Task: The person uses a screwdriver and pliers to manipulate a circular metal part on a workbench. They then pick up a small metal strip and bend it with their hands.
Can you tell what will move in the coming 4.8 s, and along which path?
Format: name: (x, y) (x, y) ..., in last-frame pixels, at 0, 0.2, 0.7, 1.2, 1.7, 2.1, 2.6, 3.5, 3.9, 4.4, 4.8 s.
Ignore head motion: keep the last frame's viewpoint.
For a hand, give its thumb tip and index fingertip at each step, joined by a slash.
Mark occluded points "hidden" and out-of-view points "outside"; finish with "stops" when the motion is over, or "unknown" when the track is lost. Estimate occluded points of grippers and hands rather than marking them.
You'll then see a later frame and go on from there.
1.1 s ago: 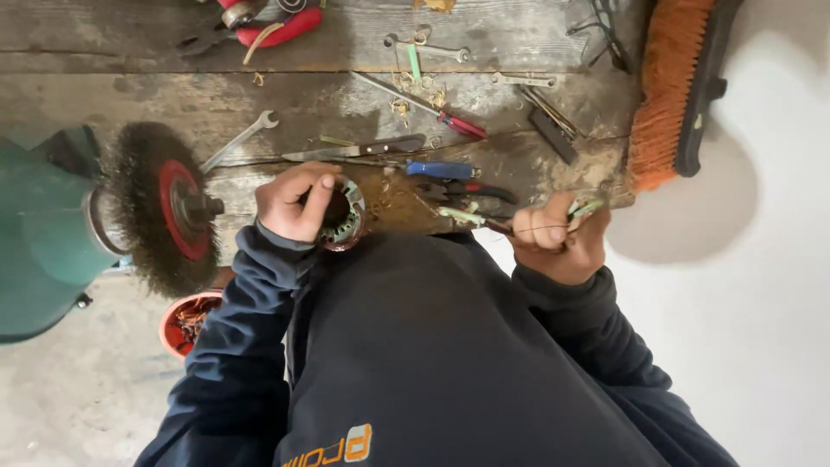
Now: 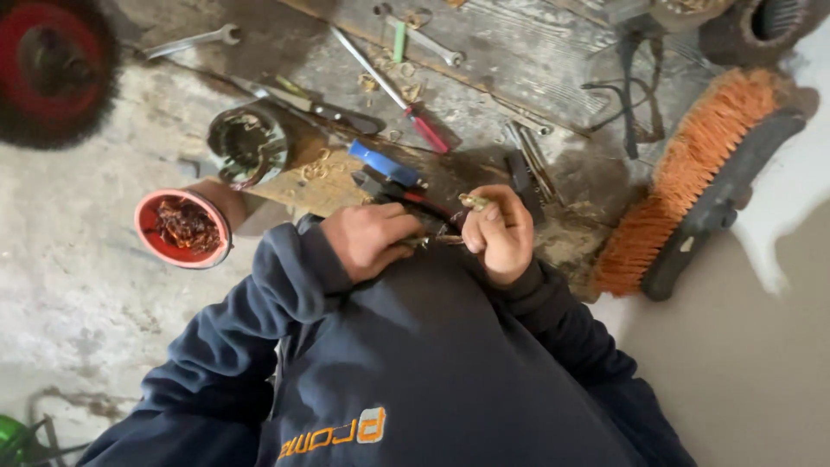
copper wire bundle with insulation: (451, 239) (447, 230) (454, 239) (455, 239) (449, 227) (456, 218) (458, 220) (521, 204) (526, 208) (513, 196) (504, 178)
pale green insulation strip: (475, 201) (459, 217) (440, 226) (367, 63) stops
left hand: (407, 255)/(420, 231) (417, 237)/(421, 195) (410, 224)/(416, 210) (409, 249)/(412, 232) (414, 230)/(417, 213) (407, 226)/(441, 203) (419, 218)/(423, 212) (460, 134)/(474, 104) (499, 215)/(493, 207) (407, 94)/(446, 76) (473, 193)/(488, 165)
right hand: (491, 209)/(472, 201) (473, 222)/(467, 206) (468, 248)/(478, 224) (502, 232)/(491, 237) (475, 243)/(471, 242) (481, 242)/(483, 240) (486, 232)/(485, 233) (552, 274)/(539, 241) (575, 282)/(547, 250) (561, 277)/(538, 238) (549, 264)/(526, 236)

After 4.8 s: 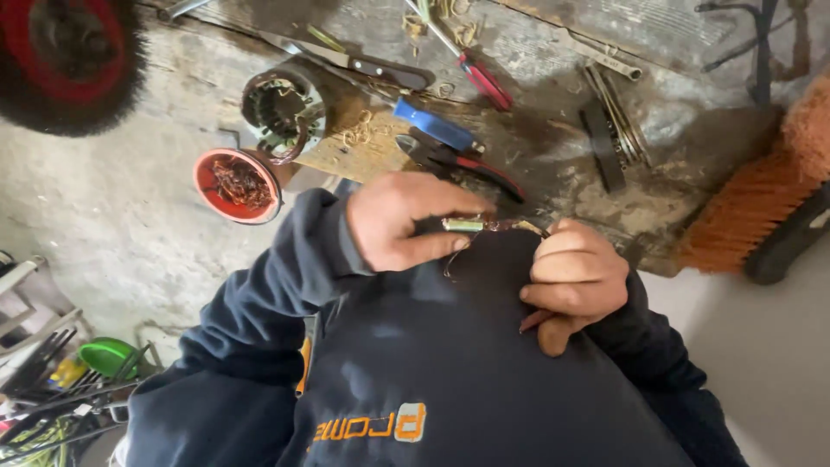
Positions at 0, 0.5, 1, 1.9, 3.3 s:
copper wire bundle with insulation: (508, 226) (504, 218) (492, 236) (467, 297) (462, 235)
left hand: (461, 246)/(485, 211) (456, 238)/(469, 212) (445, 235)/(405, 219) (437, 283)/(446, 258) (429, 266)/(415, 249)
right hand: (539, 342)/(528, 294) (516, 229)/(521, 189) (504, 286)/(476, 229) (472, 354)/(484, 322) (493, 259)/(509, 270)

